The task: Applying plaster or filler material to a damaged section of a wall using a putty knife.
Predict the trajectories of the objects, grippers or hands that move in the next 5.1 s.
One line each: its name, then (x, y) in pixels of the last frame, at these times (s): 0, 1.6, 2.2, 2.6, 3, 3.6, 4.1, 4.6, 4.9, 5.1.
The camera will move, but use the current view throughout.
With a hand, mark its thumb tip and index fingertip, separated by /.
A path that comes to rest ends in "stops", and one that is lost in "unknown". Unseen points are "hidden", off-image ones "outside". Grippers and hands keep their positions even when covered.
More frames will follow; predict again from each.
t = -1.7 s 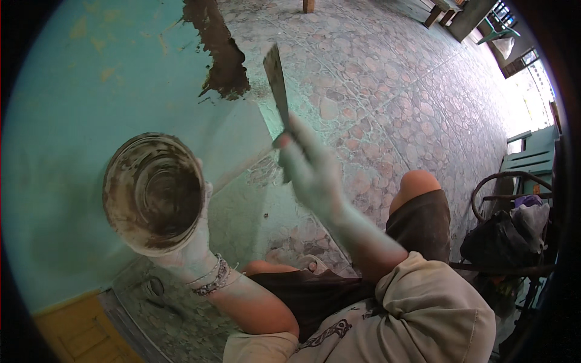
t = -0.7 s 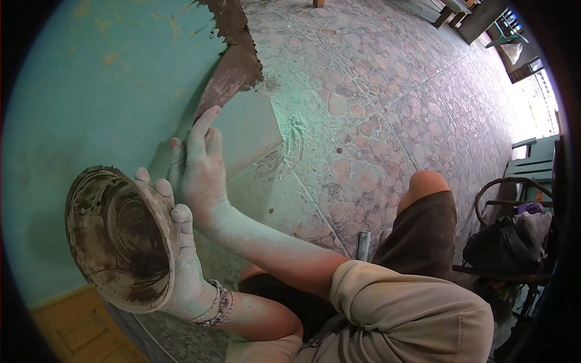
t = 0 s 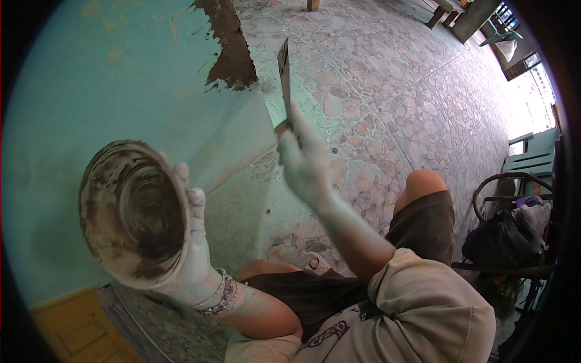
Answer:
round plastic tub of brown filler: (135, 214) (152, 194) (157, 192) (152, 193) (156, 189) (153, 185) (166, 175) (165, 177) (163, 182) (163, 186)
putty knife with pale handle: (287, 98) (290, 88) (238, 101) (269, 125) (256, 100) (280, 122) (286, 94) (297, 103) (282, 94) (279, 93)
left hand: (102, 238)/(124, 169) (113, 214)/(135, 164) (118, 210)/(145, 160) (117, 215)/(142, 161) (121, 208)/(146, 155) (117, 201)/(145, 148) (125, 196)/(155, 139) (125, 199)/(151, 144) (123, 203)/(146, 156) (126, 202)/(146, 162)
right hand: (278, 135)/(286, 103) (284, 118)/(289, 92) (219, 144)/(240, 110) (257, 163)/(272, 134) (253, 140)/(261, 109) (277, 162)/(283, 134) (312, 116)/(292, 99) (310, 110)/(294, 105) (290, 105)/(274, 110) (282, 100)/(264, 105)

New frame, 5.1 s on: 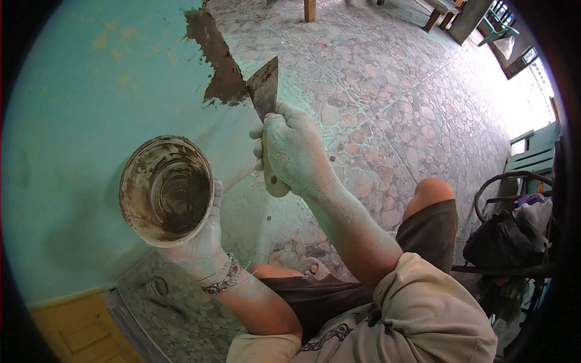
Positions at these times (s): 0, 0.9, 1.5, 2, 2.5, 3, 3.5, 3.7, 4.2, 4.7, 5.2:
round plastic tub of brown filler: (167, 191) (166, 191) (167, 191) (180, 186) (191, 176) (196, 175) (251, 145) (285, 133) (280, 129) stops
putty knife with pale handle: (267, 108) (259, 89) (251, 54) (311, 106) (295, 97) (281, 89) (312, 91) (328, 74) (293, 69) (305, 78) (301, 80)
left hand: (134, 204)/(152, 171) (131, 205)/(151, 174) (133, 207)/(152, 177) (143, 201)/(162, 170) (149, 191)/(172, 158) (151, 188)/(173, 154) (213, 150)/(238, 129) (253, 141)/(274, 120) (253, 136)/(270, 116) stops
right hand: (270, 115)/(255, 119) (262, 91)/(250, 96) (256, 55)/(241, 62) (335, 108)/(320, 114) (311, 97)/(299, 111) (296, 90)/(289, 106) (326, 94)/(320, 106) (340, 85)/(331, 82) (324, 92)/(305, 68) (333, 99)/(317, 79) (331, 96)/(315, 78)

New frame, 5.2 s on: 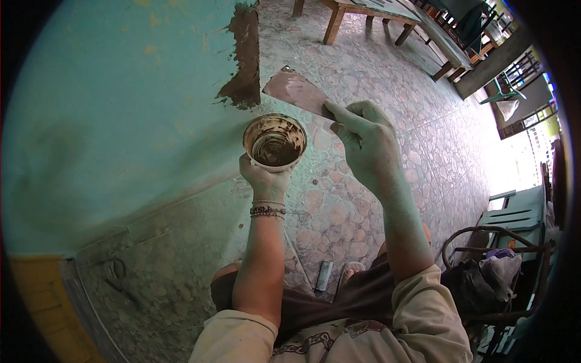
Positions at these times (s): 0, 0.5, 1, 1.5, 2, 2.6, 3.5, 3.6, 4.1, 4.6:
round plastic tub of brown filler: (274, 142) (269, 150) (278, 166) (281, 168) (276, 181) (270, 180) (275, 181) (268, 180) (278, 188) (254, 185)
putty knife with pale handle: (315, 103) (319, 160) (345, 169) (334, 194) (333, 196) (357, 187) (339, 227) (343, 229) (331, 195) (356, 193)
left hand: (246, 142)/(266, 126) (239, 147)/(263, 132) (238, 156)/(262, 144) (243, 162)/(258, 138) (237, 177)/(254, 154) (228, 180)/(250, 160) (234, 173)/(254, 164) (229, 172)/(249, 161) (228, 185)/(256, 167) (207, 190)/(230, 169)
right hand: (338, 125)/(328, 105) (346, 172)/(334, 156) (360, 187)/(355, 168) (347, 213)/(345, 194) (345, 213)/(341, 198) (372, 191)/(359, 202) (363, 233)/(347, 219) (367, 234)/(351, 222) (347, 212)/(345, 191) (366, 211)/(365, 190)

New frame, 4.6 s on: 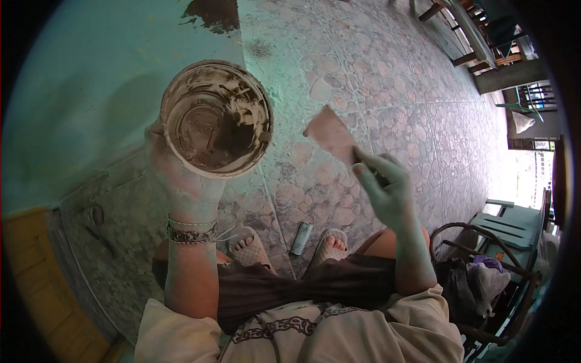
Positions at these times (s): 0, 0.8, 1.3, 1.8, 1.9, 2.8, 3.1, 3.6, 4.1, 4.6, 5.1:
round plastic tub of brown filler: (216, 119) (224, 135) (233, 143) (234, 139) (230, 135) (224, 124) (231, 132) (239, 131) (266, 131) (243, 113) (249, 111)
putty knife with pale handle: (345, 148) (362, 148) (335, 161) (336, 141) (308, 150) (315, 147) (307, 148) (354, 145) (334, 143) (328, 168) (372, 99)
left hand: (161, 122)/(190, 98) (153, 121)/(192, 87) (175, 108)/(217, 90) (175, 115)/(206, 99) (169, 116)/(202, 99) (162, 119)/(188, 99) (170, 127)/(200, 105) (177, 123)/(207, 103) (212, 121)/(242, 105) (202, 108)/(229, 91) (189, 96)/(224, 70)
right hand: (355, 172)/(357, 147) (367, 160)/(366, 172) (345, 171)/(354, 179) (340, 168)/(332, 150) (325, 176)/(315, 142) (326, 177)/(321, 142) (322, 179)/(316, 145) (367, 149)/(351, 157) (339, 167)/(333, 138) (345, 180)/(332, 158) (382, 110)/(384, 99)

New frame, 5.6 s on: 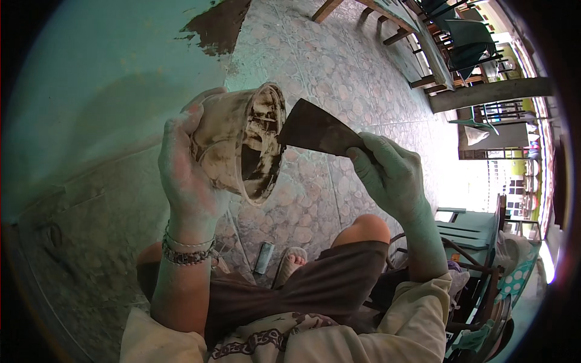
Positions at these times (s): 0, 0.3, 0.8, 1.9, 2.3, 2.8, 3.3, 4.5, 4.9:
round plastic tub of brown filler: (240, 143) (239, 141) (229, 151) (156, 139) (133, 195) (162, 170) stops
putty knife with pale handle: (343, 141) (330, 162) (305, 190) (271, 89) (250, 71) (252, 68) (252, 65) (253, 71) (270, 71)
left hand: (178, 106)/(220, 90) (193, 104)/(217, 99) (180, 111)/(202, 111) (162, 162)/(118, 118) (110, 187)/(139, 149) (128, 161)/(149, 140) (128, 157)/(147, 140) (129, 154)/(149, 141) (129, 151)/(150, 138)
right hand: (353, 151)/(358, 139) (341, 175)/(347, 162) (321, 204)/(320, 188) (288, 90)/(283, 87) (261, 70)/(261, 65) (267, 66)/(275, 67) (267, 61)/(277, 63) (273, 72)/(284, 76) (281, 73)/(287, 68)

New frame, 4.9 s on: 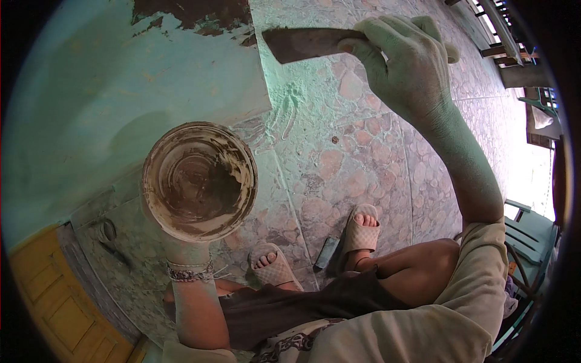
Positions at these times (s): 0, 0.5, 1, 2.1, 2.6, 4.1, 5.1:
round plastic tub of brown filler: (200, 181) (196, 187) (198, 183) (212, 186) (204, 198) (153, 186) (104, 189)
putty knife with pale handle: (329, 41) (291, 32) (289, 19) (309, 24) (335, 31) (335, 96) (271, 117)
left hand: (154, 172)/(180, 149) (149, 188)/(174, 166) (147, 186)/(174, 165) (150, 188)/(170, 166) (153, 211)/(151, 183) (110, 205)/(126, 144) (65, 191)/(96, 124)
right hand: (346, 43)/(353, 34) (315, 23)/(315, 22) (306, 12)/(306, 2) (342, 12)/(360, 22) (361, 26)/(379, 35) (344, 104)/(351, 95) (275, 134)/(290, 97)

